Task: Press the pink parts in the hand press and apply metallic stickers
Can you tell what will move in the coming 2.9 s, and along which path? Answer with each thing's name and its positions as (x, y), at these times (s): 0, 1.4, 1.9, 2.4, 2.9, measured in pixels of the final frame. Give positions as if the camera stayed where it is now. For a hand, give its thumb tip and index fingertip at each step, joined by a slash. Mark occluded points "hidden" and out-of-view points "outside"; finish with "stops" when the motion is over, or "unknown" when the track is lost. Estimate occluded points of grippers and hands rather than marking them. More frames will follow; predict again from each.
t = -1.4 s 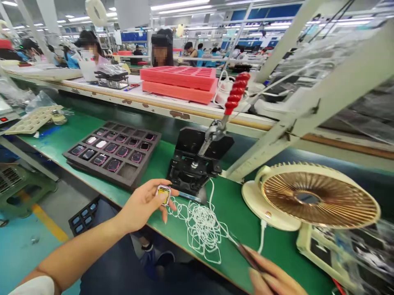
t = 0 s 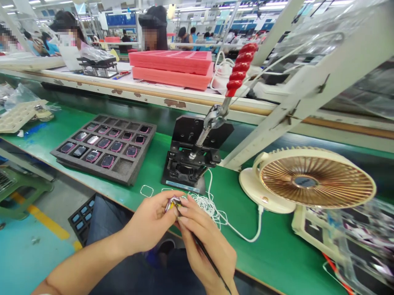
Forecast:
black tweezers: (206, 254) outside outside outside (260, 280)
open watch case with yellow battery: (174, 206) hidden (243, 286) (270, 284) (221, 242)
pink watch back cover: hidden hidden hidden outside (220, 257)
right hand: (184, 224)/(179, 219) outside outside outside (234, 260)/(219, 257)

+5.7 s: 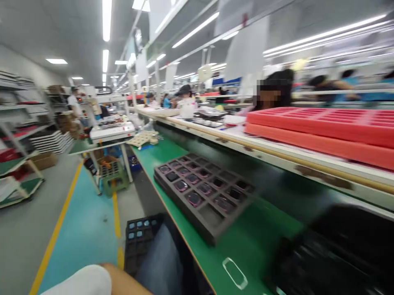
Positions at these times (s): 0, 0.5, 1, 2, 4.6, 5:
open watch case with yellow battery: (193, 198) (193, 198) (193, 198) (193, 198) outside outside

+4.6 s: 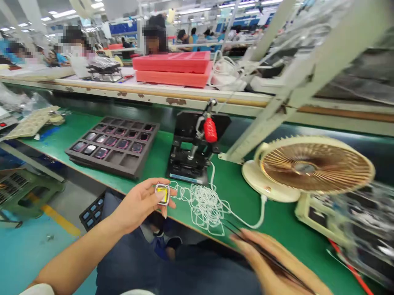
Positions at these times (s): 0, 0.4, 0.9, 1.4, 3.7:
black tweezers: hidden (226, 261) (218, 260) (238, 230) hidden
open watch case with yellow battery: (162, 194) (185, 219) (184, 212) (173, 200) (184, 183)
left hand: (165, 193)/(169, 184) (196, 219)/(197, 208) (194, 213)/(194, 202) (180, 198)/(180, 191) (176, 181)/(178, 177)

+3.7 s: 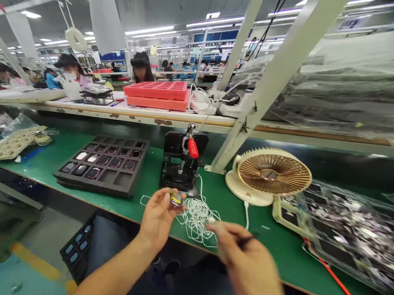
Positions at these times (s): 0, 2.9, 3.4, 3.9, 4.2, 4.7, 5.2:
black tweezers: hidden hidden hidden (203, 248) (203, 268) (199, 281) (185, 268)
open watch case with yellow battery: (176, 199) hidden hidden (160, 232) (165, 230) (170, 233) (170, 225)
pink watch back cover: hidden hidden hidden (179, 233) (171, 230) (173, 233) (171, 223)

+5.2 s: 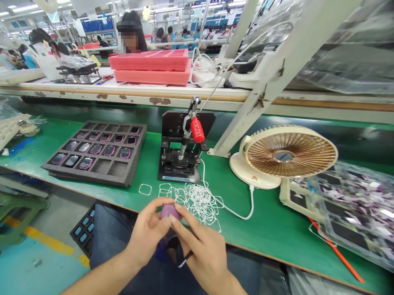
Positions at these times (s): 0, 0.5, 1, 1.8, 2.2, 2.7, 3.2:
black tweezers: (186, 258) (194, 258) (204, 231) (196, 227) (198, 223) hidden hidden
open watch case with yellow battery: (169, 214) (172, 223) (182, 222) (176, 222) (176, 216) (182, 183) (157, 179)
pink watch back cover: (171, 212) (173, 222) (182, 220) (176, 221) (177, 215) (183, 182) (156, 177)
left hand: (170, 216)/(172, 200) (171, 226)/(167, 208) (172, 217)/(186, 218) (167, 212)/(180, 216) (163, 210)/(178, 210) (179, 181)/(185, 182) (156, 181)/(160, 174)
right hand: (184, 230)/(172, 218) (178, 231)/(173, 228) (188, 213)/(189, 230) (181, 210)/(184, 229) (182, 203)/(188, 229) (192, 122)/(186, 111) (185, 172)/(178, 165)

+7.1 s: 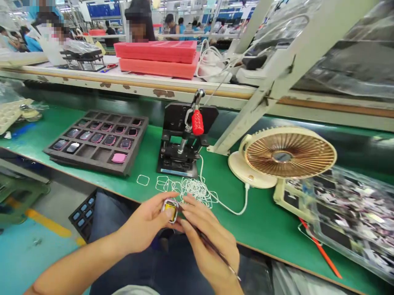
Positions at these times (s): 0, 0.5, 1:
black tweezers: (209, 244) (200, 243) (201, 259)
right hand: (185, 222)/(181, 216) (180, 224)/(175, 218) (177, 226)/(172, 217)

